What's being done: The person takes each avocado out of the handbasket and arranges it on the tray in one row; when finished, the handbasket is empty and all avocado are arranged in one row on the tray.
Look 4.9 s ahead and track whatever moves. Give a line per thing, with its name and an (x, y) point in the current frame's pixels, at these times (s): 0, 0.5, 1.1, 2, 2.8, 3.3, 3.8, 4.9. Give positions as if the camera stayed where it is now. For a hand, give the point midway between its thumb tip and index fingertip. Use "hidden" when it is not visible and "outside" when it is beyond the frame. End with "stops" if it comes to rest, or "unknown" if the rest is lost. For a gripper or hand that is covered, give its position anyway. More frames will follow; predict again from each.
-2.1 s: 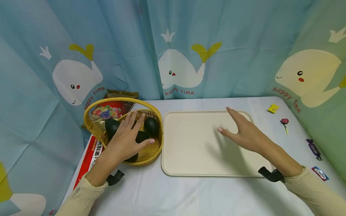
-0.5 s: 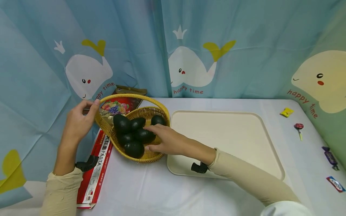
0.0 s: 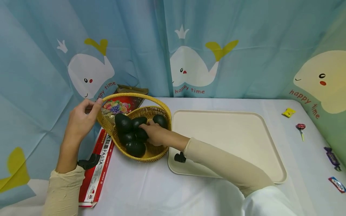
dark green avocado: (142, 134) (140, 134) (141, 133) (178, 129) (181, 130) (179, 131) stops
right hand: (149, 134) (148, 133) (148, 133) (182, 130) (187, 128) (184, 129) (189, 126) (149, 136)

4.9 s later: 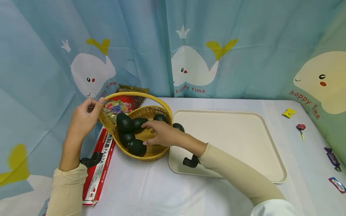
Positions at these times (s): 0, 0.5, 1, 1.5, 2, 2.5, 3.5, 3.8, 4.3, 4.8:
dark green avocado: (137, 148) (136, 147) (135, 147) (135, 141) (156, 130) (193, 124) (192, 130) (190, 127) stops
right hand: (150, 136) (143, 144) (143, 146) (144, 140) (165, 131) (201, 125) (200, 130) (201, 125) (183, 131) (151, 129)

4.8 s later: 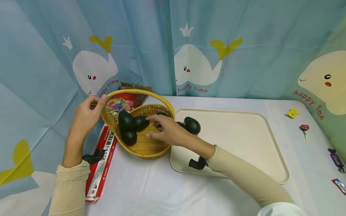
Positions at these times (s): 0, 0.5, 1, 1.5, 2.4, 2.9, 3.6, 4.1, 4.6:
dark green avocado: (126, 120) (126, 120) (126, 120) (128, 122) (180, 131) (211, 128) (209, 130) stops
right hand: (153, 128) (134, 121) (131, 119) (133, 120) (189, 132) (218, 127) (218, 129) (214, 124) (176, 134)

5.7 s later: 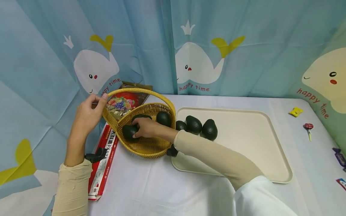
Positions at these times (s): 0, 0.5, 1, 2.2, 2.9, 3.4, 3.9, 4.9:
dark green avocado: (130, 133) (128, 134) (128, 133) (155, 133) (217, 125) (226, 129) stops
right hand: (139, 130) (136, 133) (136, 133) (164, 134) (224, 127) (234, 129) (234, 130) (193, 129)

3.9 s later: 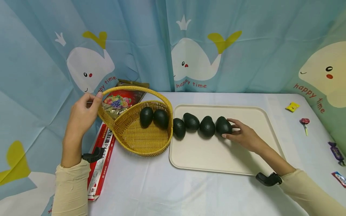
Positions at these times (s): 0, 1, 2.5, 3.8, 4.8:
dark green avocado: (146, 116) (146, 116) (143, 118) (142, 121) (139, 125)
right hand: (232, 127) (191, 127) (149, 114) (149, 120) (147, 123)

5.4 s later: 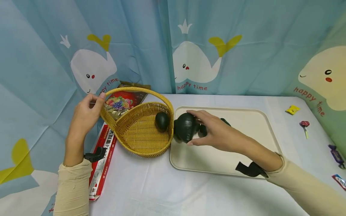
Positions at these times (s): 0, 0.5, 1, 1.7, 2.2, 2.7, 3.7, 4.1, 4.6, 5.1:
dark green avocado: (185, 127) (233, 123) (242, 130) (245, 135) stops
dark green avocado: (162, 121) (162, 121) (162, 121) (162, 121) (162, 121) (162, 121) hidden hidden (146, 123) (153, 129)
right hand: (194, 127) (242, 123) (251, 130) (250, 126) (217, 124) (162, 136) (165, 116) (165, 120) (153, 124) (161, 128)

